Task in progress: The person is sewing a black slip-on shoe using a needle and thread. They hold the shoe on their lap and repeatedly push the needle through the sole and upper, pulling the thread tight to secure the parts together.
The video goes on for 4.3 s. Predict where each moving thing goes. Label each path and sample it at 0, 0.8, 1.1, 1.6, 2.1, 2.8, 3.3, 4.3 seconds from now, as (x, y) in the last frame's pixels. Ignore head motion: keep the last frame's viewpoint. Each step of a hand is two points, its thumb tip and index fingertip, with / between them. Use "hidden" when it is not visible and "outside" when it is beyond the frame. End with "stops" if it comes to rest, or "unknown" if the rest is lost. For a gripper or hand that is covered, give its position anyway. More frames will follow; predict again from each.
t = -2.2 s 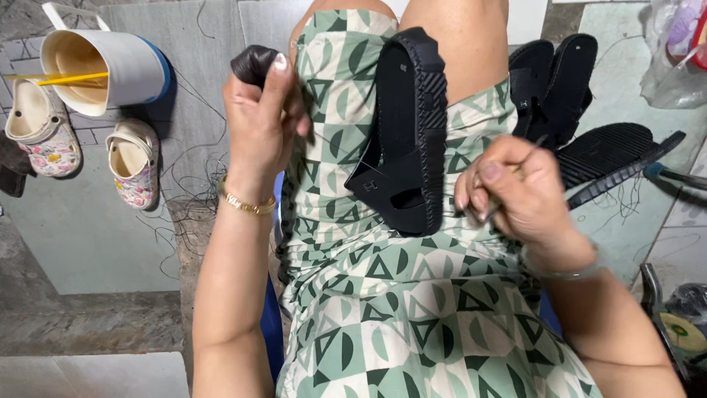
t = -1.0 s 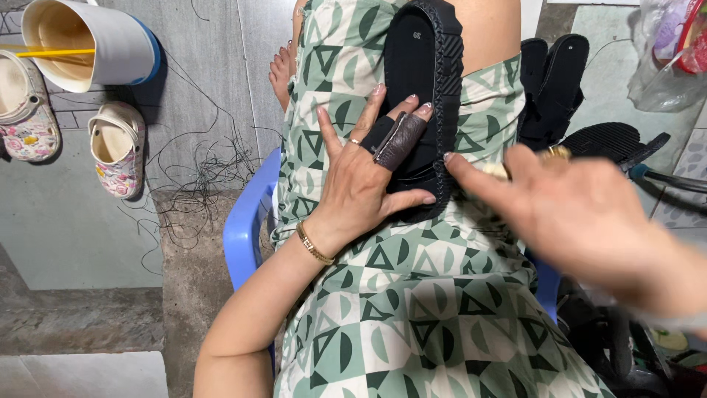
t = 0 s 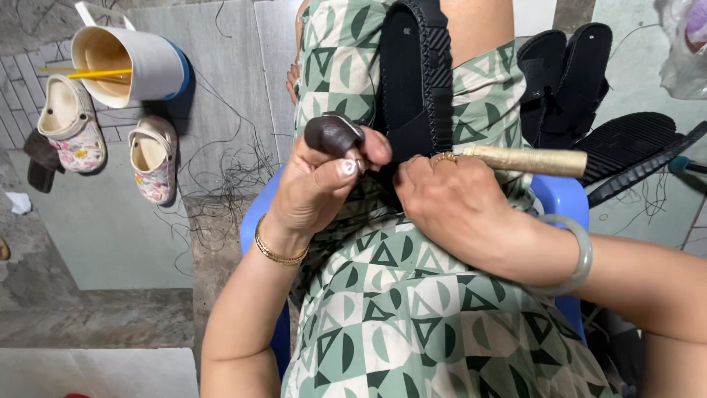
black slip-on sandal: (414, 99) (415, 114) (416, 115) (414, 113) (414, 116) (416, 109) (418, 107) (418, 103)
wooden-handled sewing awl: (517, 161) (523, 171) (525, 140) (512, 96) (529, 141) (540, 184) (509, 176) (503, 135)
black sewing thread: (387, 168) (422, 189) (355, 221) (381, 229) (382, 217) (471, 172) (462, 172) (470, 130)
left hand: (356, 170)/(357, 166) (387, 165)/(382, 191) (410, 208)/(413, 207) (414, 176)/(399, 141) (409, 176)/(392, 132) (418, 206)/(413, 180) (407, 176)/(401, 180) (389, 171)/(372, 167)
right hand: (427, 177)/(419, 193) (464, 167)/(453, 150) (483, 148)/(443, 138) (439, 151)/(451, 134) (570, 150)/(463, 125) (514, 211)/(501, 166) (467, 182)/(459, 178) (457, 125)/(473, 125)

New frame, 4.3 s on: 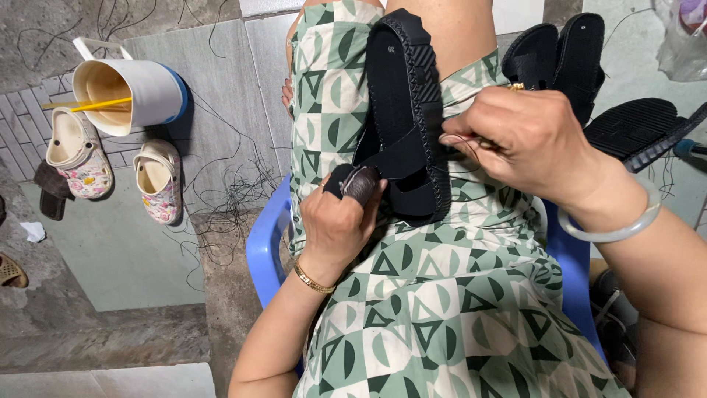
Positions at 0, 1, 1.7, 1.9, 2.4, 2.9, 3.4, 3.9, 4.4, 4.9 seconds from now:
wooden-handled sewing awl: (492, 142) (503, 149) (475, 152) (542, 151) (506, 169) (506, 166) (495, 163) (473, 159) (503, 176) (510, 169)
black sewing thread: (458, 139) (451, 159) (438, 154) (467, 149) (376, 186) (401, 180) (403, 179) (404, 185) (411, 203) (399, 188)
left hand: (382, 183)/(365, 181) (337, 195)/(317, 199) (352, 100)/(357, 97) (444, 203)/(436, 169) (358, 195)/(313, 136) (429, 210)/(396, 122) (431, 205)/(402, 121) (434, 208)/(400, 129) (397, 211)/(396, 209) (377, 173)/(375, 158)
right hand: (445, 136)/(460, 134) (465, 154)/(474, 173) (443, 147)/(450, 165) (497, 153)/(500, 147) (500, 180)/(455, 156) (502, 186)/(456, 157) (528, 182)/(451, 148) (485, 169)/(448, 164) (453, 192)/(446, 192) (439, 211)/(438, 224)

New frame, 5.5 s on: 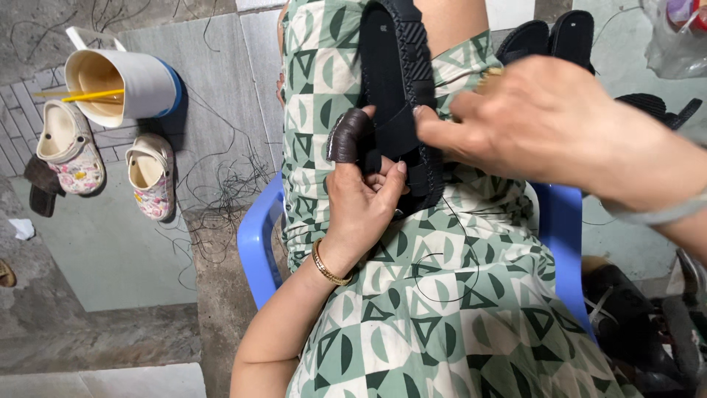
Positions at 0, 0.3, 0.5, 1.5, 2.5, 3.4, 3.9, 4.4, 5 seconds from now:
wooden-handled sewing awl: (486, 97) (481, 101) (488, 102) (529, 123) (531, 128) outside (479, 125) (496, 119) (476, 152)
black sewing thread: (447, 260) (444, 258) (444, 260) (452, 256) (450, 256) (520, 80) (437, 132) (453, 121) (417, 166)
left hand: (399, 162)/(369, 112) (412, 168)/(371, 104) (401, 165)/(364, 112) (413, 156)/(408, 131) (351, 177)/(347, 163) (391, 177)/(350, 176) (388, 170)/(357, 198) (290, 202)/(272, 225) (390, 214)/(401, 220)
right hand: (472, 120)/(435, 114) (466, 123)/(427, 114) (490, 113)/(421, 107) (565, 114)/(452, 115) (510, 119)/(499, 131) outside/(645, 13) (451, 106)/(452, 111) (460, 113)/(480, 120) (454, 104)/(465, 120)

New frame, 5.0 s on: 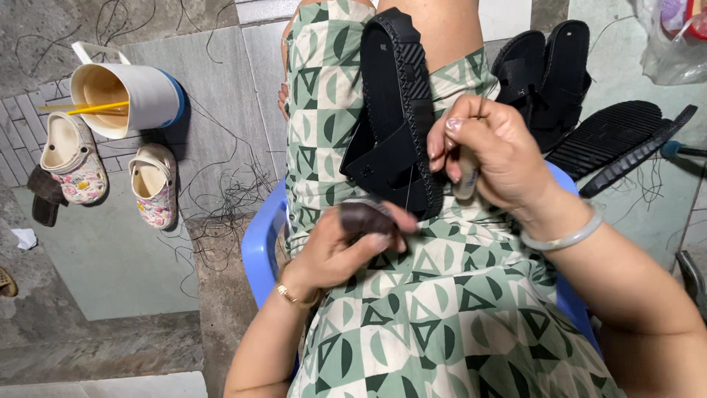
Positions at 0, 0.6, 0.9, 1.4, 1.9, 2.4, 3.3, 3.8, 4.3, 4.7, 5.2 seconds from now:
black slip-on sandal: (395, 117) (395, 117) (406, 123) (407, 124) (405, 120) (408, 114) (402, 116) (405, 103) (403, 110) stops
wooden-handled sewing awl: (467, 171) (515, 162) (578, 138) (468, 174) (556, 114) (508, 172) (482, 172) (494, 164) (585, 151) (499, 171) (494, 170)
black sewing thread: (411, 186) (457, 147) (468, 145) (444, 173) (359, 161) (311, 156) (375, 160) (392, 140) hidden hidden hidden
left hand: (386, 233)/(397, 238) (342, 219)/(340, 212) (386, 152)/(368, 145) (414, 168)/(379, 170) (296, 187)/(291, 161) (397, 172)/(393, 154) (362, 149)/(339, 151) (384, 150)/(391, 141) (392, 157)/(396, 138) (397, 156)/(403, 125) (394, 155)/(400, 124)
right hand: (445, 126)/(457, 141) (507, 97)/(507, 115) (532, 126)/(526, 113) (437, 187)/(452, 164) (529, 125)/(537, 96) (488, 186)/(457, 159) (446, 179)/(450, 160) (453, 173)/(445, 140) (547, 172)/(496, 136) (479, 186)/(448, 157) (481, 185)/(448, 153)

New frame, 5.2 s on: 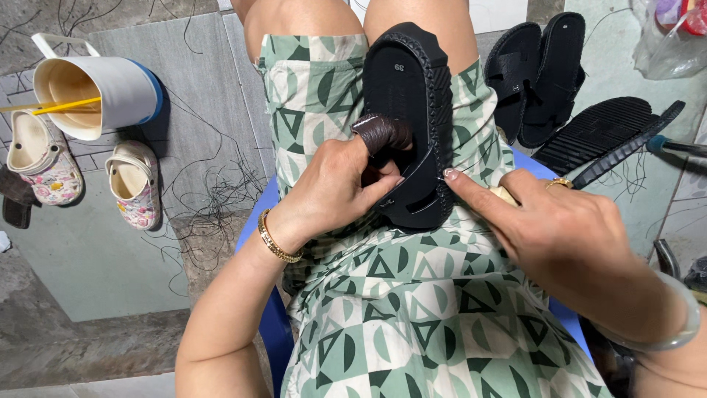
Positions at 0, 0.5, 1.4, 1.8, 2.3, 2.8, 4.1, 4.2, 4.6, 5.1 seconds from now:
wooden-handled sewing awl: (502, 196) (471, 185) (489, 176) (651, 192) (510, 194) (505, 196) (581, 206) (534, 243) (540, 233) (515, 196)
black sewing thread: hidden hidden hidden hidden (373, 147) (379, 144) (379, 142) (466, 208) (473, 188) (470, 188)
left hand: (399, 178)/(406, 147) (397, 178)/(401, 157) (399, 181)/(389, 172) (397, 178)/(398, 162) (404, 178)/(407, 166) (407, 177)/(406, 169) (408, 175)/(405, 165) (412, 177)/(411, 160) (415, 171)/(382, 173) (390, 159)/(363, 166)
right hand: (488, 209)/(455, 175) (460, 189)/(445, 175) (450, 191)/(442, 164) (580, 189)/(564, 142) (488, 207)/(462, 179) (505, 210)/(459, 177) (544, 227)/(508, 187) (522, 258)/(482, 207) (533, 248)/(496, 197) (491, 187)/(483, 185)

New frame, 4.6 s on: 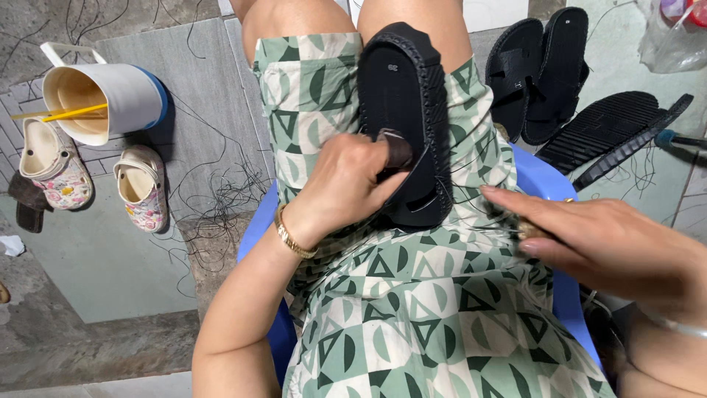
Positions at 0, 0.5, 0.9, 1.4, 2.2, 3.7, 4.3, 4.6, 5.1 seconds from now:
black slip-on sandal: (405, 126) (401, 129) (398, 129) (399, 129) (389, 120) (397, 126) (416, 137) (421, 127) (403, 125)
wooden-handled sewing awl: (532, 230) (505, 193) (682, 135) (508, 181) (461, 163) (513, 182) (505, 175) (502, 165) (505, 170)
black sewing thread: (464, 186) (460, 186) (523, 143) (452, 177) (425, 157) (311, 159) (296, 155) (288, 153) (275, 149)
left hand: (406, 170)/(373, 173) (380, 159)/(352, 167) (324, 147)/(303, 135) (368, 173)/(314, 188) (311, 74)/(319, 110) (392, 193)/(379, 208) (461, 239)/(433, 240) (465, 232)/(430, 182) (329, 174)/(331, 205)
right hand: (526, 245)/(488, 195) (482, 184)/(473, 183) (564, 151)/(556, 139) (464, 176)/(467, 178) (429, 156)/(439, 177) (497, 198)/(454, 169) (485, 190)/(454, 171) (472, 180)/(453, 166) (461, 183)/(460, 161)

